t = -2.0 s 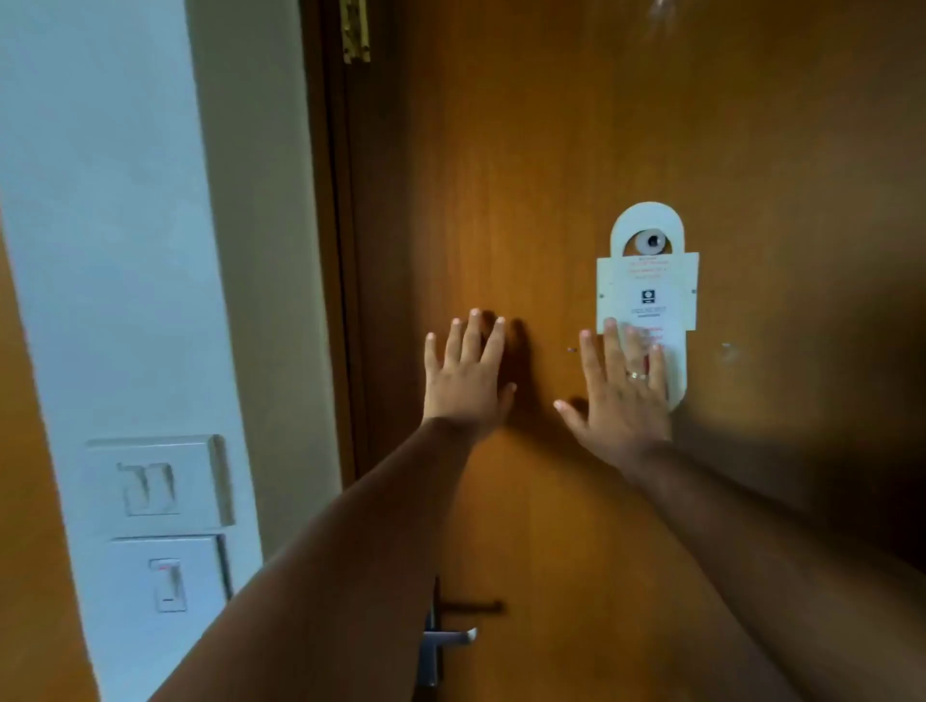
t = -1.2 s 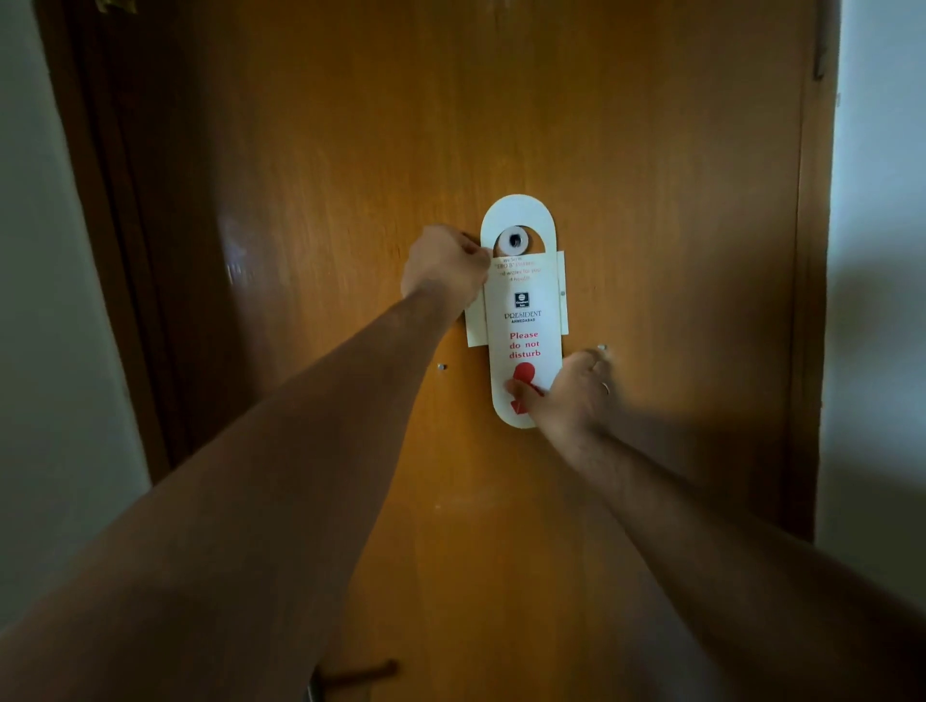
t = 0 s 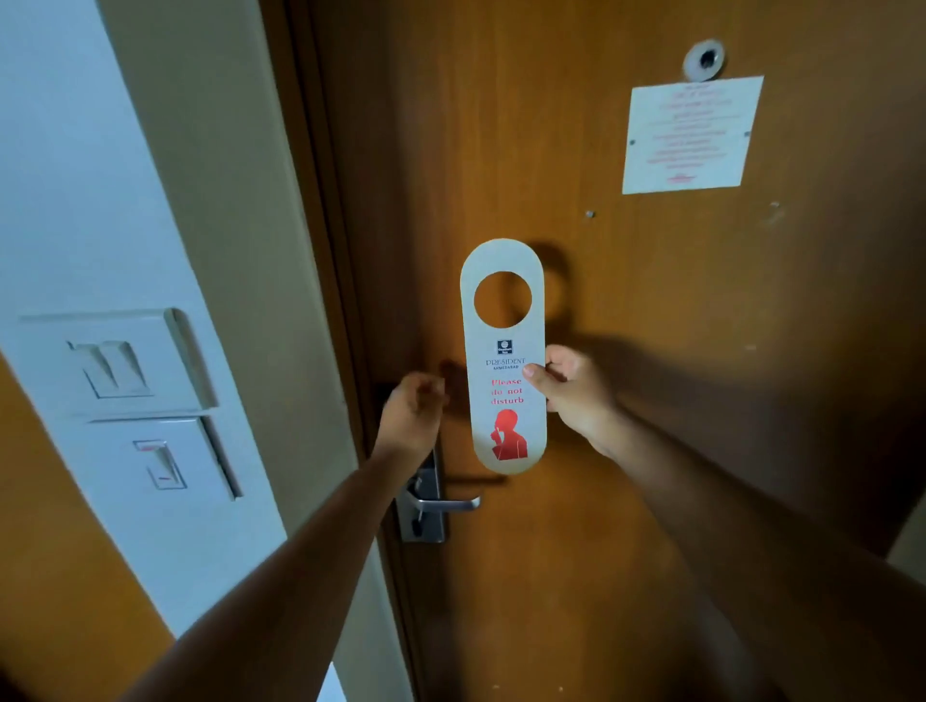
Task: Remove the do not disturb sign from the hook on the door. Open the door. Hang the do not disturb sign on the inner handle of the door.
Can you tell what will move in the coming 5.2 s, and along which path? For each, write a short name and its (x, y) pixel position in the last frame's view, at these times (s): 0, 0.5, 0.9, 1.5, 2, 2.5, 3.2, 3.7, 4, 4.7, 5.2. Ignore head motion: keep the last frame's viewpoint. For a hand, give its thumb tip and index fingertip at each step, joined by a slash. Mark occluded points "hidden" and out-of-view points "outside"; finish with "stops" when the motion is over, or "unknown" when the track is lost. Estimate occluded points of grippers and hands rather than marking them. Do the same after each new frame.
white do not disturb sign: (505, 358) (485, 386) (485, 400) (501, 436) (558, 611) hidden hidden hidden hidden hidden outside
brown wooden door: (622, 347) (622, 347) (593, 353) (603, 392) (611, 431) (656, 577) outside outside outside outside outside
left hand: (443, 382)/(442, 382) (474, 498)/(468, 490) (454, 530)/(461, 518) (481, 543)/(471, 545) (488, 647)/(491, 636) outside outside outside unknown
right hand: (525, 368)/(523, 368) (501, 399)/(505, 395) (501, 418)/(508, 409) (526, 459)/(526, 443) (593, 629)/(592, 605) unknown

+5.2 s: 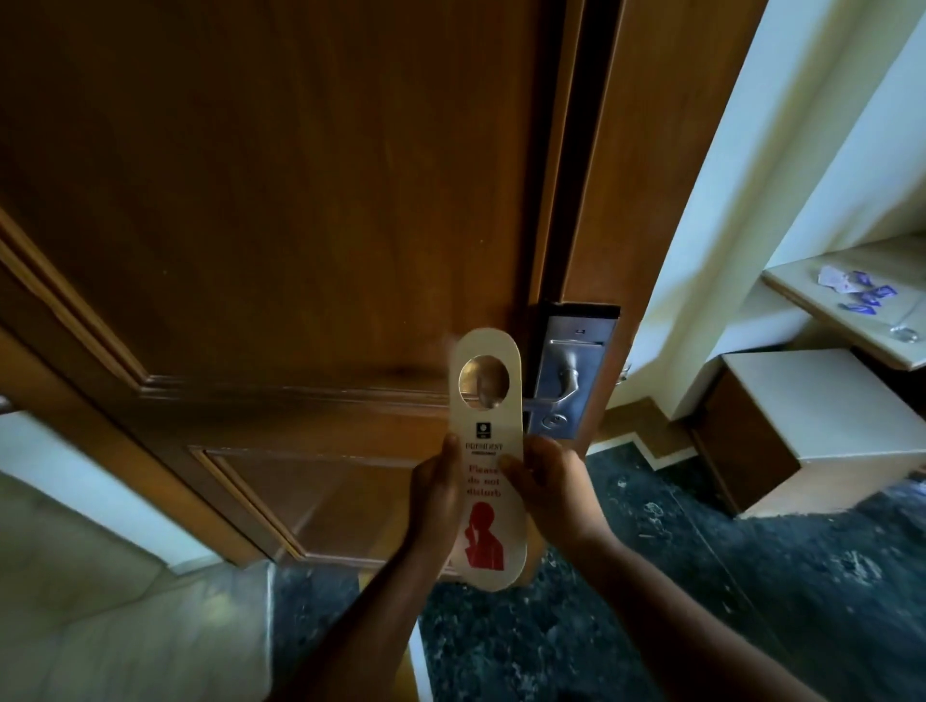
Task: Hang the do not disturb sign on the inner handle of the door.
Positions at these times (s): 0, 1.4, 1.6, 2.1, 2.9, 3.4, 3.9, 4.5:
white do not disturb sign: (485, 456) (554, 421) (553, 422) (561, 413) (561, 413) (561, 413) (561, 413) hidden
brown wooden door: (340, 253) (340, 253) (340, 253) (340, 253) (339, 240) (342, 253) (242, 347) outside
left hand: (458, 441)/(481, 467) (524, 440)/(518, 445) (524, 442)/(518, 443) (450, 386)/(441, 365) (505, 255)/(462, 177) (487, 305)/(429, 213) (364, 491)/(245, 379) unknown
right hand: (505, 460)/(502, 456) (569, 434)/(567, 436) (570, 434)/(567, 434) (551, 411)/(547, 399) (474, 396)/(493, 403) (475, 486)/(472, 468) outside/(348, 693) outside

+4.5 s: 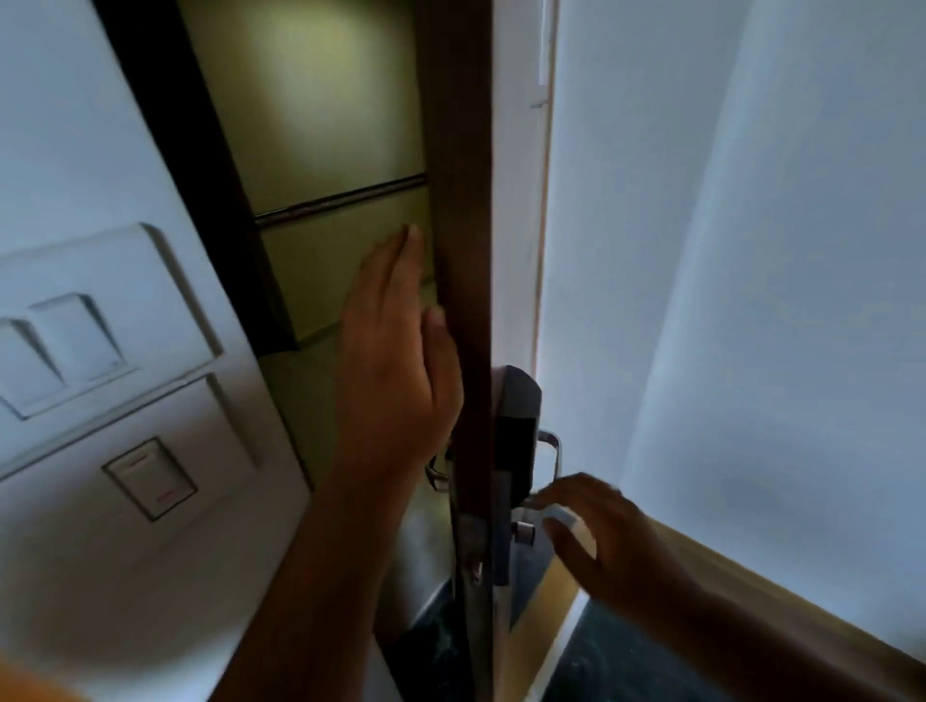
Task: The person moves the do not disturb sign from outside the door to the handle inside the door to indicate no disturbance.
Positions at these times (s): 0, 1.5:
brown wooden door: (492, 318) (369, 270)
left hand: (437, 304)/(399, 232) (303, 236)/(186, 185)
right hand: (544, 526)/(528, 503) (321, 429)/(330, 442)

